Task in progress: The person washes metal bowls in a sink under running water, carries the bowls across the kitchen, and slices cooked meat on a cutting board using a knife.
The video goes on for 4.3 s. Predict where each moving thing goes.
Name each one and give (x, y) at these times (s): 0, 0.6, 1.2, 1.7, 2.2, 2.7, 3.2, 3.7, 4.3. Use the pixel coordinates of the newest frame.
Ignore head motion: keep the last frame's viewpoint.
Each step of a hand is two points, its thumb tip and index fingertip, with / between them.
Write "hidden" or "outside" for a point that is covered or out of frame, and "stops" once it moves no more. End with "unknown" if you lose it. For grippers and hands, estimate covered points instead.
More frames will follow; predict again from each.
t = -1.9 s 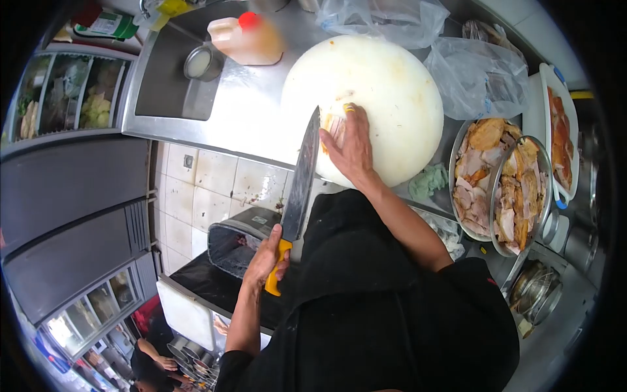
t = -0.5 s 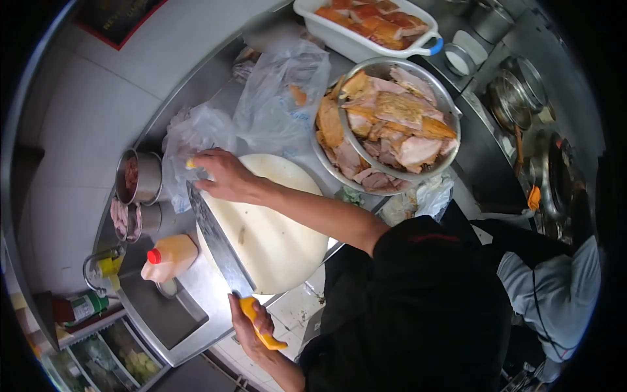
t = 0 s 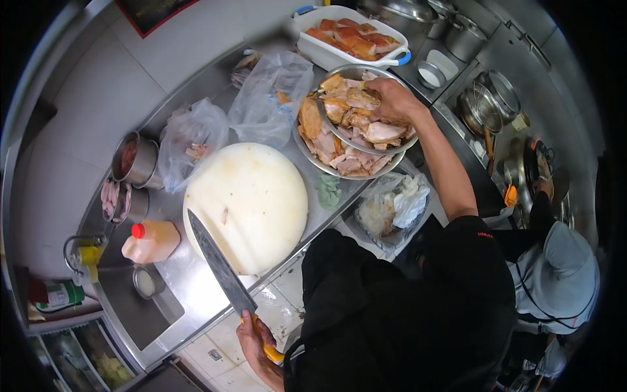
long knife with yellow handle: (229, 282) (233, 297) (240, 277) (246, 271) (247, 270) (256, 286) (257, 276) (263, 272) (266, 271)
pale pink meat slice: (377, 95) (357, 61) (342, 93) stops
flat piece of browned meat: hidden hidden hidden (361, 77) (302, 90) (253, 221) (245, 233) stops
left hand: (241, 310)/(259, 326) (249, 321)/(266, 333) (257, 302)/(270, 318) (263, 296)/(275, 316) (272, 294)/(275, 309) (271, 319)/(294, 331) (272, 313)/(294, 326) (278, 306)/(295, 323) (285, 307)/(299, 324)
right hand: (376, 115)/(369, 86) (366, 67)/(359, 56) (352, 83)/(355, 75) (354, 72)/(359, 71) (319, 90)/(312, 80) (269, 218)/(253, 207) (253, 239)/(242, 226) stops

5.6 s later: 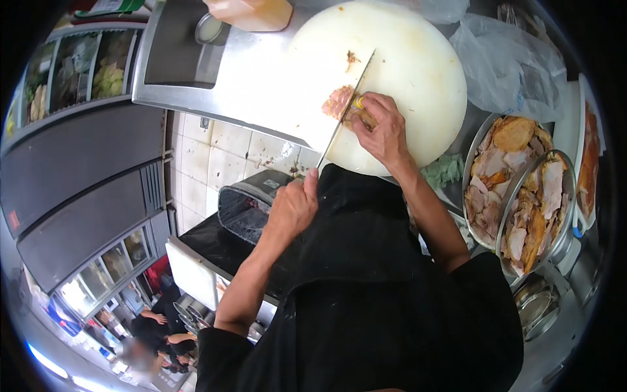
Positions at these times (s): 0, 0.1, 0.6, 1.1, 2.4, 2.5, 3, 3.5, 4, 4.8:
long knife with yellow handle: (337, 129) (331, 128) (309, 160) (314, 130) (331, 155) (338, 138) (316, 154) (318, 163) (327, 149) (337, 142)
left hand: (310, 179)/(301, 201) (300, 177)/(294, 201) (280, 208)/(274, 231) (283, 189)/(280, 213) (305, 203)/(296, 219) (312, 187)/(302, 204) (288, 201)/(284, 227) (291, 214)/(287, 238) (296, 199)/(289, 224) (309, 183)/(302, 211)
right hand: (360, 117)/(362, 102) (359, 115)/(363, 102) (346, 107)/(349, 94) (346, 109)/(351, 97) (363, 117)/(367, 102) (360, 119)/(366, 104) (351, 110)/(357, 99) (350, 111)/(353, 99) (366, 122)/(369, 107) (363, 130)/(367, 115)

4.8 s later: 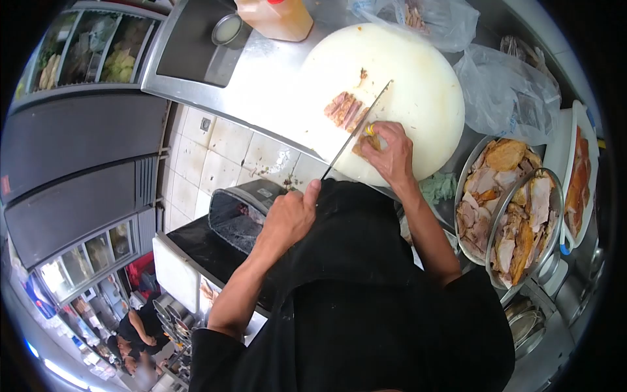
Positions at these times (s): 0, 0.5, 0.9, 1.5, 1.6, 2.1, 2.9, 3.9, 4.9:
long knife with yellow handle: (343, 149) (329, 166) (335, 141) (351, 154) (349, 150) (331, 170) (336, 163) (343, 161) (359, 165)
left hand: (314, 184)/(302, 212) (298, 210)/(288, 235) (305, 185)/(296, 208) (321, 195)/(309, 217) (317, 187)/(307, 213) (297, 213)/(289, 236) (306, 205)/(294, 229) (306, 207)/(294, 232) (327, 204)/(313, 223)
right hand: (368, 141)/(373, 128) (361, 126)/(366, 116) (367, 135)/(375, 122) (364, 152)/(372, 137) (363, 153)/(371, 136) (362, 140)/(368, 129) (382, 152)/(387, 140) (383, 144)/(385, 131) (386, 153)/(389, 142)

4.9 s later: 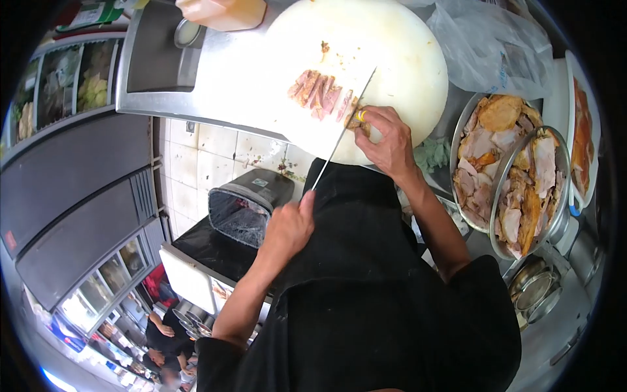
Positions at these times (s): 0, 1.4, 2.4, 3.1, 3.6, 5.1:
long knife with yellow handle: (336, 146) (282, 158) (300, 140) (302, 27) (275, 104) (266, 146)
flat piece of browned meat: (333, 102) (326, 95) (348, 47) outside outside outside
left hand: (308, 194)/(298, 215) (270, 183)/(267, 205) (278, 148)/(280, 190) (270, 44)/(280, 86) (244, 141)/(244, 175) (250, 175)/(258, 203)
right hand: (363, 129)/(364, 117) (359, 112)/(364, 98) (330, 45)/(342, 34) outside (562, 185)/(577, 176) (379, 89)/(378, 65)

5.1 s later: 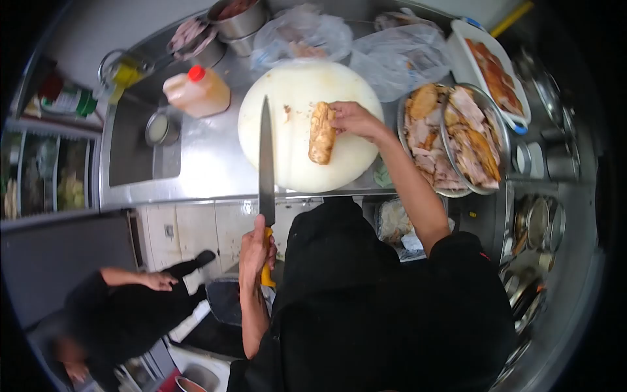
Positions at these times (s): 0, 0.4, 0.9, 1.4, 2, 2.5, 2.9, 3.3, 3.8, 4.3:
long knife with yellow handle: (266, 188) (275, 187) (307, 170) (311, 171) (305, 180) (268, 203) (278, 209) (282, 201) (292, 210) (295, 207)
oblong golden roasted meat piece: (321, 132) (311, 130) (307, 128) (306, 125) (311, 121) (302, 135) (318, 135) (300, 148) stops
left hand: (259, 214)/(270, 243) (273, 218)/(286, 249) (297, 208)/(300, 238) (306, 204)/(307, 232) (298, 222)/(301, 251) (268, 247)/(280, 272) (276, 252)/(287, 276) (277, 243)/(283, 267) (288, 255)/(289, 279) (293, 246)/(292, 269)
right hand: (335, 123)/(328, 108) (327, 145)/(324, 113) (320, 141)/(324, 113) (321, 140)/(325, 112) (384, 70)/(388, 66) (311, 134)/(294, 125) (321, 128)/(331, 113) (304, 146)/(303, 130) stops

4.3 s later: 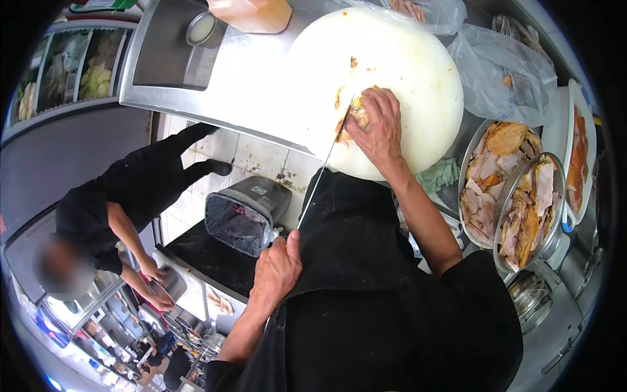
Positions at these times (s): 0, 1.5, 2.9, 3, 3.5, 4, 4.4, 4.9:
long knife with yellow handle: (317, 182) (331, 167) (352, 131) (346, 136) (346, 135) (352, 138) (358, 139) (362, 141)
oblong golden roasted meat piece: (353, 119) (364, 114) (365, 106) stops
left hand: (297, 229)/(288, 246) (302, 217)/(292, 237) (326, 192)/(314, 190) (321, 189)/(309, 204) (320, 187)/(307, 209) (324, 188)/(313, 209) (328, 188)/(316, 210) (334, 187)/(319, 205)
right hand: (354, 116)/(362, 100) (375, 111)/(383, 97) (382, 110)/(387, 99) (385, 111)/(389, 100) (385, 113)/(390, 104) stops

